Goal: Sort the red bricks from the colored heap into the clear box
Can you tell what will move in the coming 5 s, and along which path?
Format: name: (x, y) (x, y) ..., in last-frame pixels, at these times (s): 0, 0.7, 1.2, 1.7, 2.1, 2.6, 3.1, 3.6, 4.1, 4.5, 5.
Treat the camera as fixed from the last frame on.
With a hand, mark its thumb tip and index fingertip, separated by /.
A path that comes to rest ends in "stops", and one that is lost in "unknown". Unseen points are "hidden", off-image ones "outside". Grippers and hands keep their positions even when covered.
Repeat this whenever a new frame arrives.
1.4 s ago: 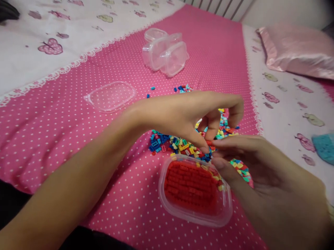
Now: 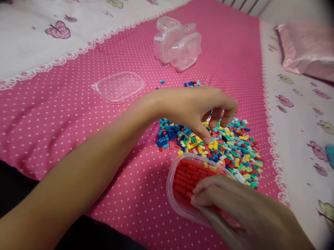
left hand: (211, 143)/(218, 131) (209, 142)/(219, 131) (206, 141)/(218, 130) (206, 135)/(217, 128) (207, 136)/(216, 127) (207, 136)/(216, 127) (209, 137)/(215, 127) (208, 138)/(214, 128) (206, 139)/(214, 127) (207, 138)/(214, 128) (203, 118)/(209, 121)

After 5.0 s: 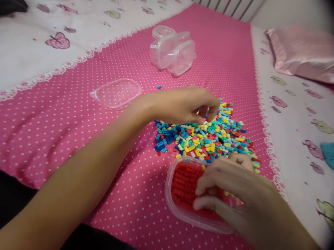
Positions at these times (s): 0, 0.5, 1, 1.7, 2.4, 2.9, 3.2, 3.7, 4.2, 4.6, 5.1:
small red brick: hidden hidden hidden hidden hidden hidden (214, 165) (208, 199) (201, 204) (198, 202) (198, 201)
left hand: (199, 122)/(205, 124) (195, 112)/(196, 114) (188, 105)/(190, 105) (189, 105)/(190, 107) (190, 105)/(191, 107) (204, 105)/(201, 109) (205, 107)/(204, 110) stops
right hand: (194, 190)/(202, 197) (262, 127)/(256, 125) (262, 121)/(249, 114) (227, 125)/(221, 123) (227, 130)/(223, 127) (245, 131)/(242, 128) (232, 170)/(222, 175) (217, 197)/(209, 204) (210, 196)/(208, 208) (204, 200)/(204, 206) (206, 198)/(206, 207)

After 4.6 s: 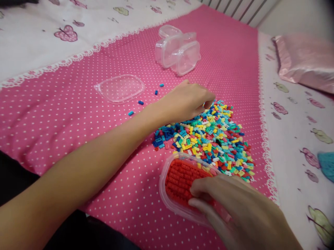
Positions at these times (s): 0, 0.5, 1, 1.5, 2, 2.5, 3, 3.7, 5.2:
left hand: (203, 106)/(205, 110) (203, 105)/(206, 110) (203, 106)/(206, 109) (202, 105)/(206, 109) (202, 106)/(205, 108) (203, 107)/(205, 108) (202, 106)/(205, 108) (205, 110)/(202, 114) (201, 110)/(199, 113)
right hand: (196, 195)/(196, 200) (199, 194)/(198, 202) (199, 192)/(199, 202) (200, 189)/(200, 200) (201, 192)/(200, 200) (199, 190)/(198, 198) (205, 188)/(204, 192) (274, 139)/(262, 136) (246, 138)/(237, 135)

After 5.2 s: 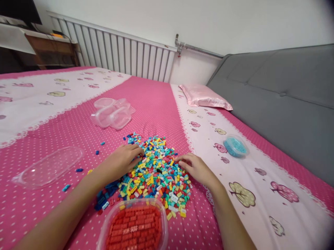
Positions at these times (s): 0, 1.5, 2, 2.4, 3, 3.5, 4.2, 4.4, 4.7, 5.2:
right hand: (179, 163)/(176, 163) (154, 241)/outside (151, 241)/outside (154, 243)/outside (154, 242)/(151, 249) (155, 243)/(153, 249) (155, 243)/(152, 247) (154, 243)/(152, 249) (156, 243)/outside (155, 244)/outside

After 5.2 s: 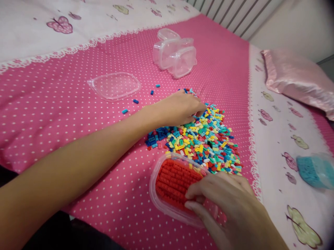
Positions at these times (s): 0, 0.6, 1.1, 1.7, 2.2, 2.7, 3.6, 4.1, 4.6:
small red brick: hidden hidden hidden hidden hidden hidden hidden (233, 178) (203, 201)
right hand: (193, 197)/(190, 200) (192, 197)/(188, 201) (192, 196)/(187, 201) (191, 197)/(188, 200) (227, 173)/(228, 175) (252, 147)/(244, 143) (246, 142)/(242, 136) (235, 176)/(228, 174) (211, 200)/(204, 204)

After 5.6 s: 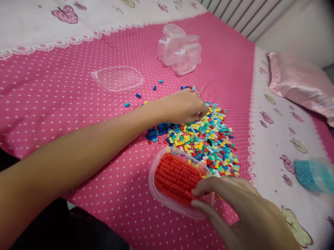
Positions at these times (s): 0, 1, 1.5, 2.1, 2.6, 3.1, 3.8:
left hand: (197, 116)/(197, 121) (197, 114)/(198, 118) (197, 113)/(198, 117) (198, 104)/(197, 107) (203, 104)/(196, 106) stops
right hand: (204, 194)/(196, 199) (198, 192)/(192, 201) (222, 187)/(219, 188) (261, 149)/(254, 147) (232, 156)/(233, 141) (240, 158)/(237, 151) (248, 155)/(238, 152)

